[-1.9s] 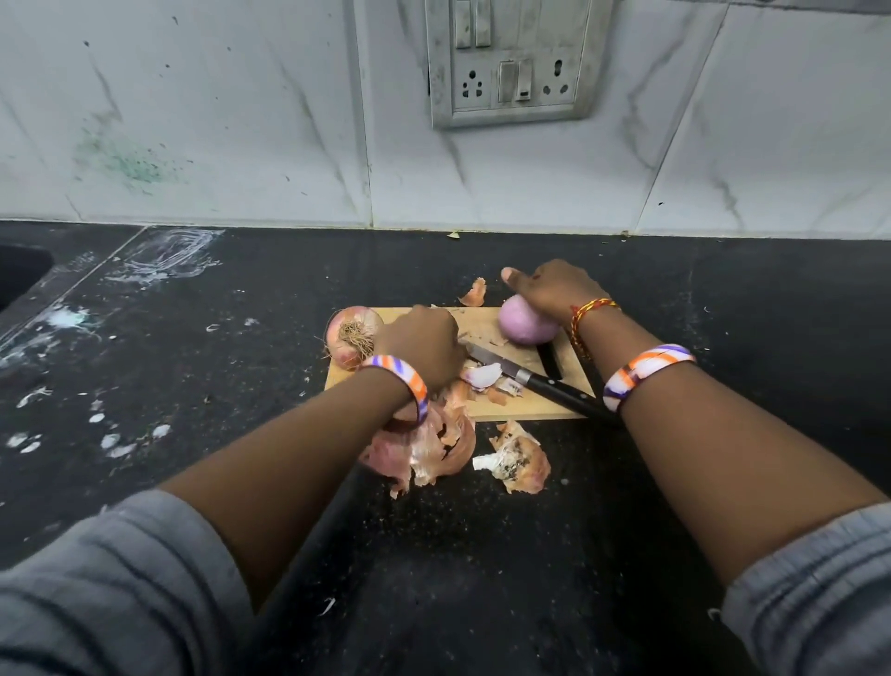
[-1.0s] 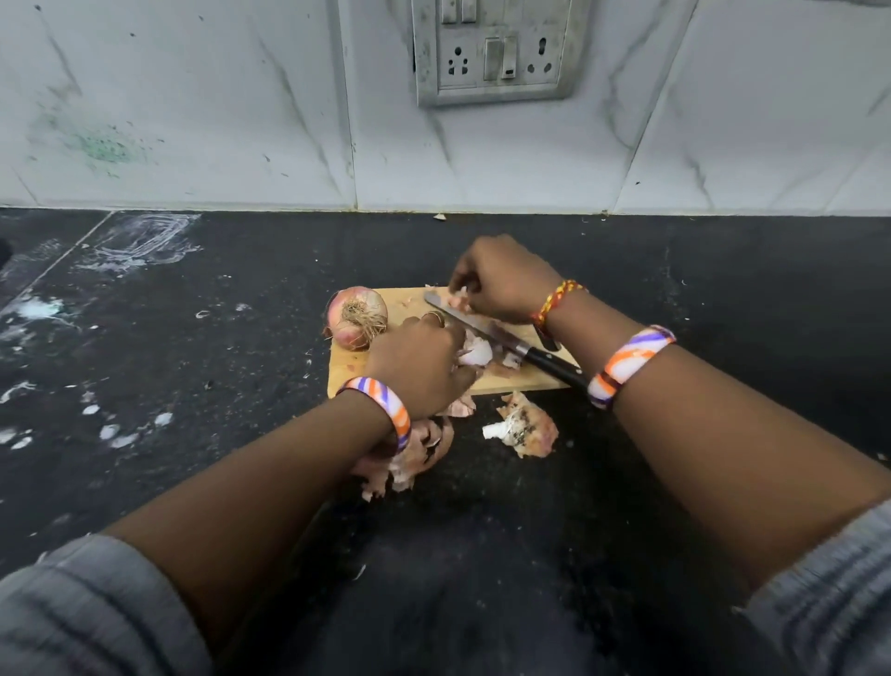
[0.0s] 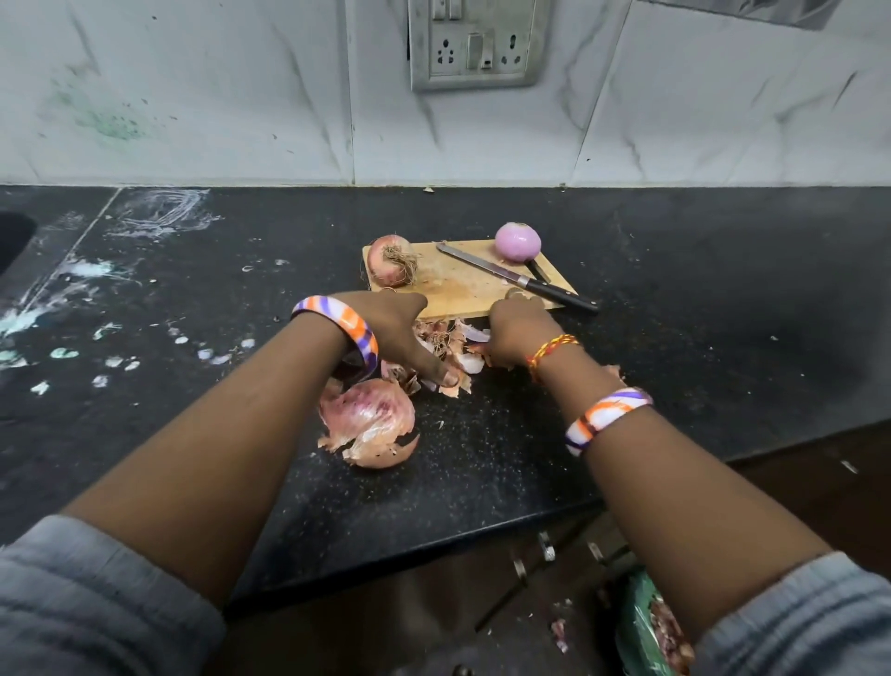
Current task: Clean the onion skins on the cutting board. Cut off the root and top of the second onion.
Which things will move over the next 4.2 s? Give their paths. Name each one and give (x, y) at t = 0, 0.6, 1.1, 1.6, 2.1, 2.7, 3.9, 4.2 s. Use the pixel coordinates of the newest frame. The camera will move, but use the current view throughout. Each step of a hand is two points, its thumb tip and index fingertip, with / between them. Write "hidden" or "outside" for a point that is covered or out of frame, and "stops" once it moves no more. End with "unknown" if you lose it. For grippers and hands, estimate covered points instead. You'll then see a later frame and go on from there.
unpeeled red onion: (391, 261) (391, 261) (391, 261) (391, 261) (391, 261) (435, 261) (448, 258) (448, 262)
black-handled knife: (518, 279) (518, 279) (518, 279) (518, 279) (518, 279) (520, 282) (486, 280) (486, 280)
pile of onion skins: (404, 383) (413, 378) (390, 382) (373, 386) (342, 395) stops
left hand: (449, 374)/(426, 308) (385, 403)/(416, 290) (373, 358)/(383, 298) (380, 308)/(411, 272) (356, 261)/(360, 225) (454, 289)/(447, 243) (449, 263)/(445, 229) (453, 275)/(454, 235)
right hand: (485, 340)/(493, 324) (476, 344)/(483, 327) (506, 306)/(480, 278) (404, 334)/(428, 338) (388, 296)/(388, 264) (546, 302)/(543, 290) (497, 296)/(483, 256) (501, 289)/(477, 257)

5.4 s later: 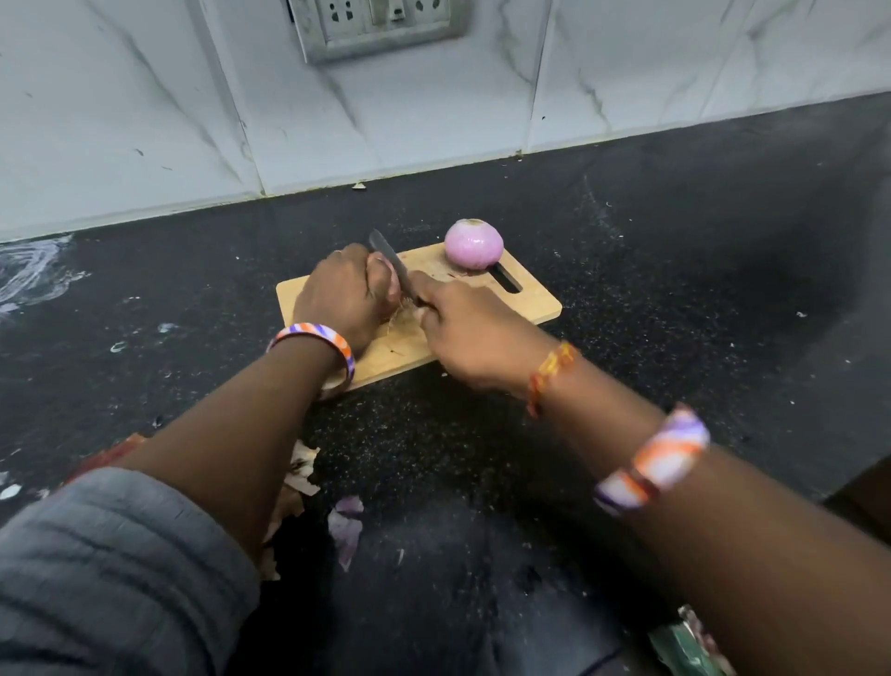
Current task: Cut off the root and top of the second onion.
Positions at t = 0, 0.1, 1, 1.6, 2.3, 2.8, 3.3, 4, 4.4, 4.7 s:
unpeeled red onion: (386, 284) (387, 288) (384, 285) (378, 284) (356, 304) (339, 321) (338, 295) (325, 289) (333, 287) (336, 284)
black-handled knife: (405, 282) (412, 295) (418, 313) (404, 313) (417, 305) (448, 276) (445, 294) (348, 298) (352, 287) (368, 324)
left hand: (375, 249)/(372, 270) (374, 252)/(370, 274) (369, 251)/(366, 267) (353, 240)/(356, 263) unknown
right hand: (423, 315)/(399, 281) (429, 338)/(403, 286) (453, 394)/(422, 309) (442, 385)/(411, 298) (449, 355)/(416, 285) (464, 312)/(442, 251) (455, 321)/(433, 259) (370, 333)/(347, 281) (385, 356)/(369, 294) (407, 373)/(375, 302)

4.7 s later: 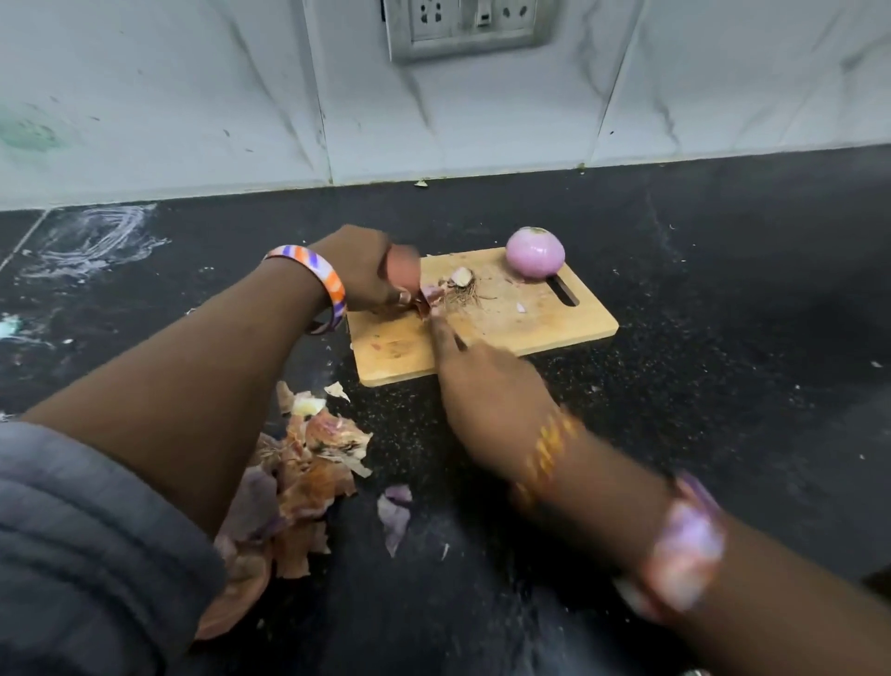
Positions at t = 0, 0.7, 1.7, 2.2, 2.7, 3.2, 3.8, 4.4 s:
black-handled knife: (432, 315) (435, 292) (459, 270) (417, 296) (467, 280) (461, 262) (436, 302) (432, 293)
left hand: (411, 292)/(392, 257) (411, 285)/(384, 268) (403, 289)/(370, 280) (402, 281)/(370, 285) (389, 245)/(382, 289) (396, 271)/(380, 233) (406, 269)/(395, 238) (396, 270)/(385, 238)
right hand: (459, 367)/(436, 294) (452, 350)/(434, 281) (484, 325)/(459, 259) (439, 353)/(425, 282) (485, 319)/(458, 265) (473, 303)/(462, 234) (443, 364)/(432, 294) (444, 356)/(435, 285)

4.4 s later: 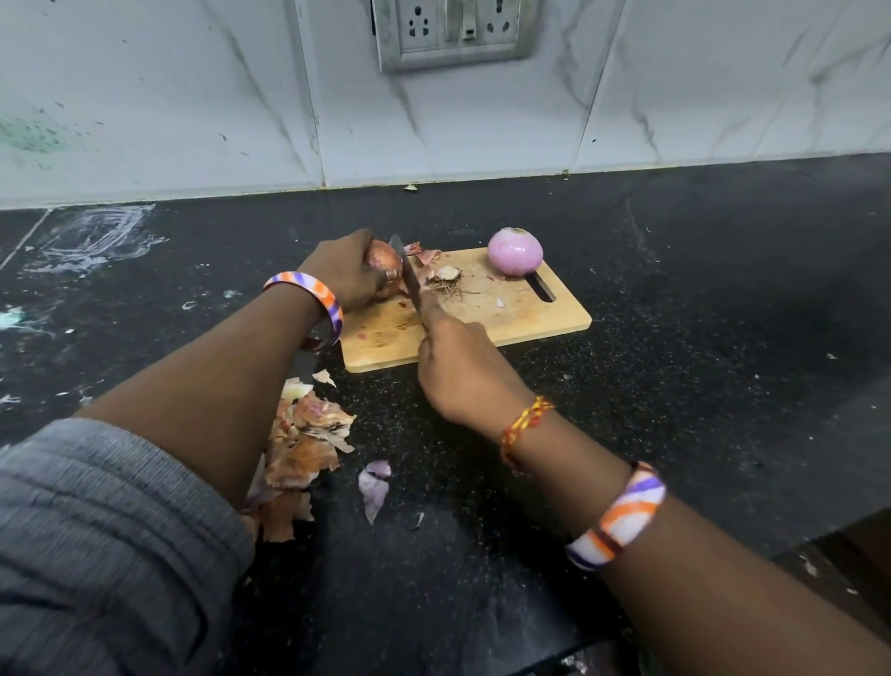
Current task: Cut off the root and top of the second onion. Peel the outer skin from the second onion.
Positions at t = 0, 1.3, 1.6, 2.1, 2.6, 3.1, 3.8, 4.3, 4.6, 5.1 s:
unpeeled red onion: (383, 263) (428, 228) (429, 238) (441, 230) (447, 194) (446, 221) (447, 198) (474, 191) (472, 197) (467, 200)
black-handled knife: (414, 287) hidden (520, 318) stops
left hand: (383, 268)/(374, 238) (406, 188)/(432, 217) (415, 221)/(427, 187) (422, 189)/(425, 190) (389, 216)/(398, 210) (429, 173)/(429, 187) (440, 180)/(426, 171) (389, 214)/(373, 235) (407, 186)/(419, 186) (438, 186)/(443, 185)
right hand: (424, 346)/(418, 281) (424, 261)/(428, 213) (434, 233)/(424, 221) (439, 193)/(433, 202) (474, 185)/(449, 170) (459, 208)/(446, 200) (461, 188)/(452, 185) (493, 173)/(464, 184) (495, 181)/(471, 198) (450, 223)/(457, 171)

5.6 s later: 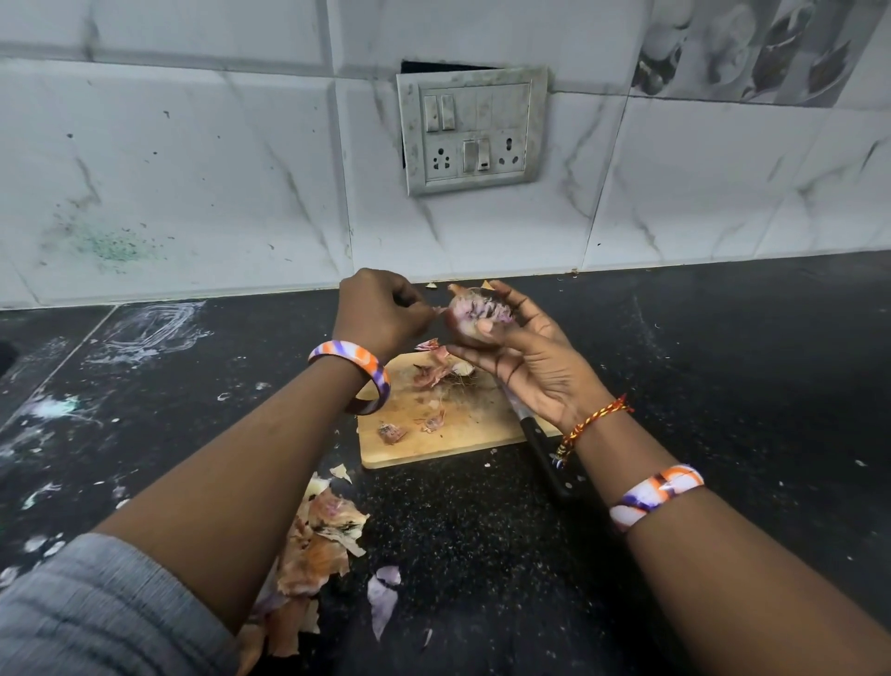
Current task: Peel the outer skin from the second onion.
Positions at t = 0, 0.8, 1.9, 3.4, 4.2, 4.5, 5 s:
unpeeled red onion: (477, 318) (468, 318) (475, 316) (493, 310) (502, 310) (494, 316) (501, 317)
left hand: (415, 308)/(420, 315) (451, 302)/(440, 322) (465, 331)/(463, 300) (463, 311)/(462, 298) (412, 315)/(432, 319) (479, 301)/(480, 283) (473, 303)/(473, 309)
right hand: (472, 330)/(479, 292) (463, 327)/(467, 298) (474, 341)/(483, 296) (493, 315)/(493, 304) (506, 317)/(502, 303) (496, 311)/(487, 290) (495, 322)/(488, 291)

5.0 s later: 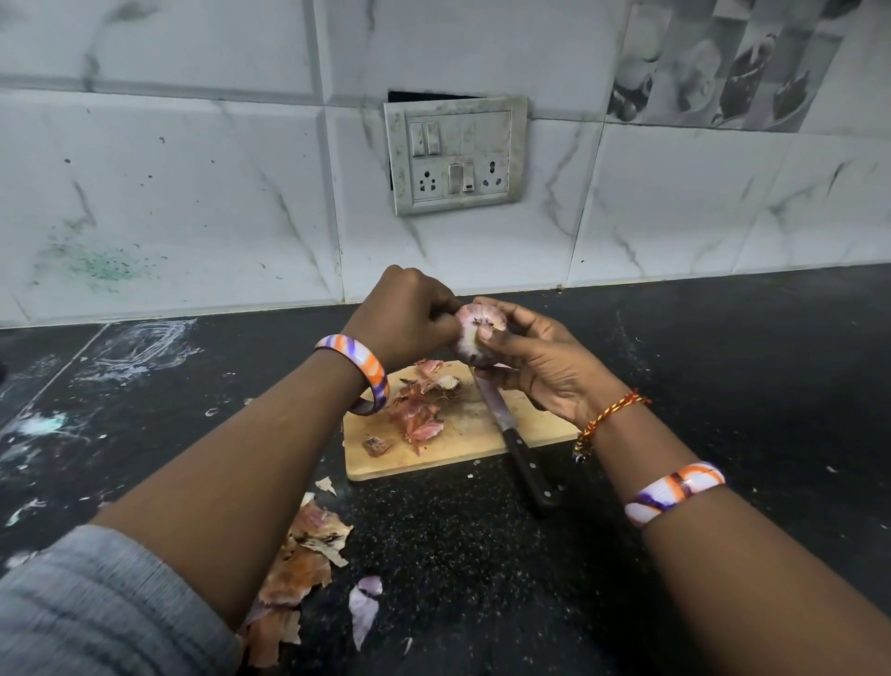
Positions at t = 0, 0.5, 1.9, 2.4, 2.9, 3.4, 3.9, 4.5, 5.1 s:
unpeeled red onion: (480, 332) (485, 330) (478, 314) (491, 322) (483, 333) (470, 329) (472, 325) (469, 331) (479, 327)
left hand: (453, 318)/(454, 324) (463, 318)/(465, 313) (448, 328)/(445, 327) (467, 307)/(473, 281) (447, 315)/(442, 335) (455, 321)/(455, 323) (428, 312)/(440, 299) (448, 330)/(449, 330) (448, 308)/(450, 317)
right hand: (475, 336)/(468, 307) (482, 332)/(491, 314) (467, 325)/(482, 295) (478, 328)/(493, 300) (469, 335)/(476, 312) (462, 334)/(469, 309) (464, 328)/(476, 307) (465, 332)/(470, 313) (473, 325)/(483, 309)

